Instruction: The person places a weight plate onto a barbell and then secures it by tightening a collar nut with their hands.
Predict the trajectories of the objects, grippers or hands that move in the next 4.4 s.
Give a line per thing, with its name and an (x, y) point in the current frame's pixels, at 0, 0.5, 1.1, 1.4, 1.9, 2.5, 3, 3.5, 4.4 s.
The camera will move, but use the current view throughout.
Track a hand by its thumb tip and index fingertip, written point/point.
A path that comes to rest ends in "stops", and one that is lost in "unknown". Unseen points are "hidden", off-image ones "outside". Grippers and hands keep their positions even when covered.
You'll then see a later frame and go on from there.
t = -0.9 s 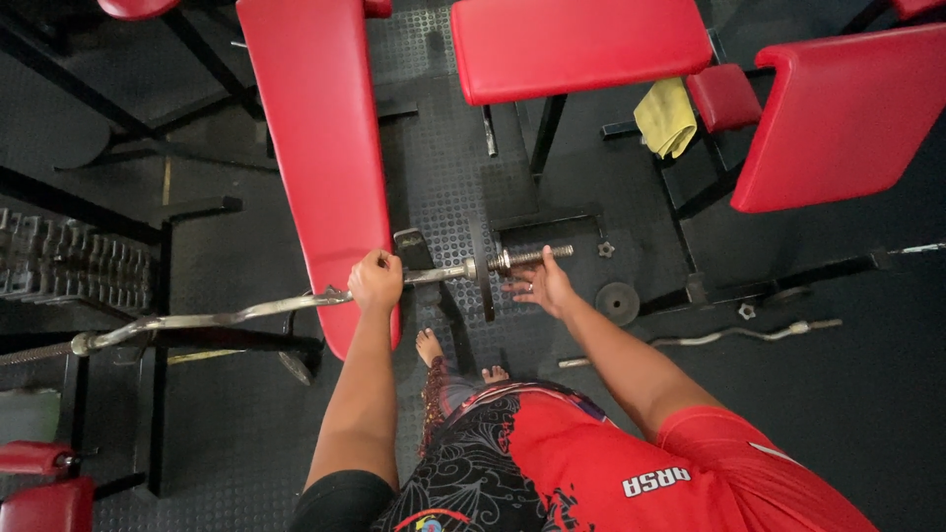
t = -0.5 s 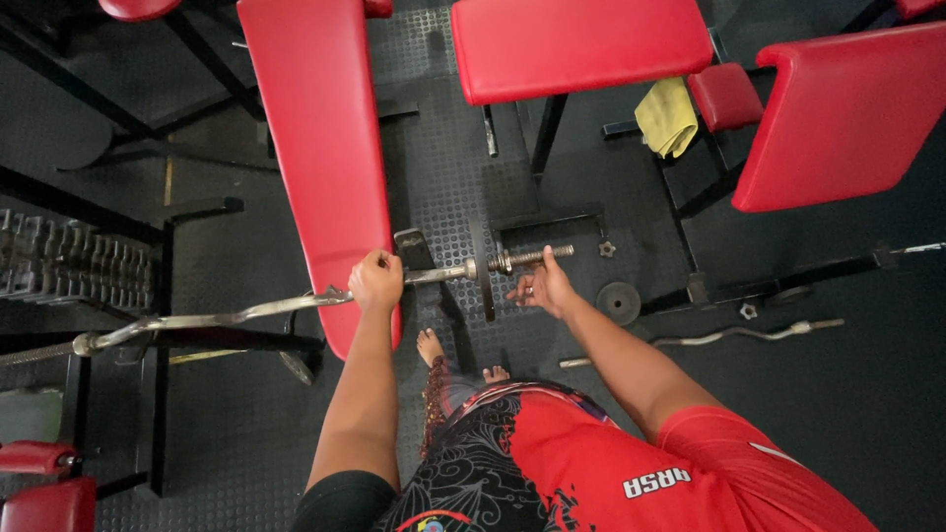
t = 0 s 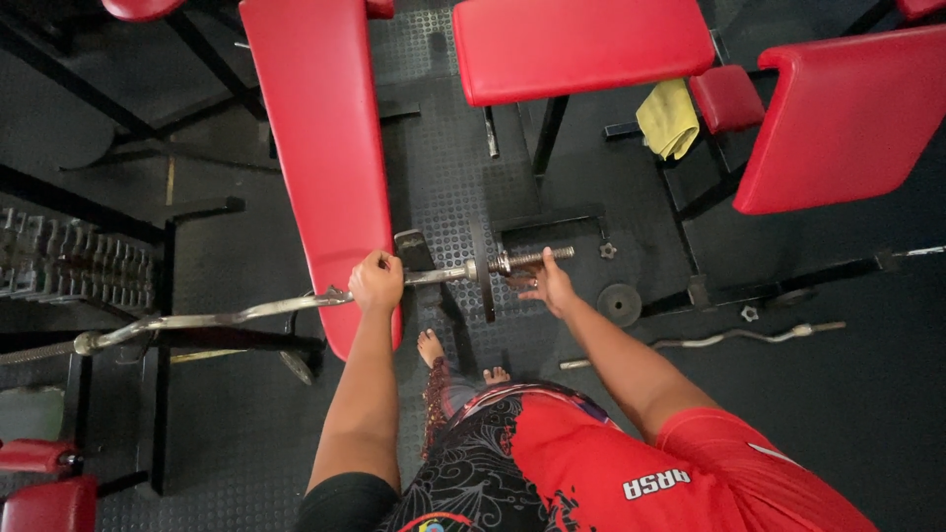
right hand: (546, 244)/(517, 261) (551, 247)/(516, 265) (552, 244)/(512, 254) (552, 247)/(514, 269) (552, 244)/(512, 268) (554, 246)/(512, 270) (552, 245)/(530, 286) (551, 245)/(516, 267) (551, 248)/(530, 282)

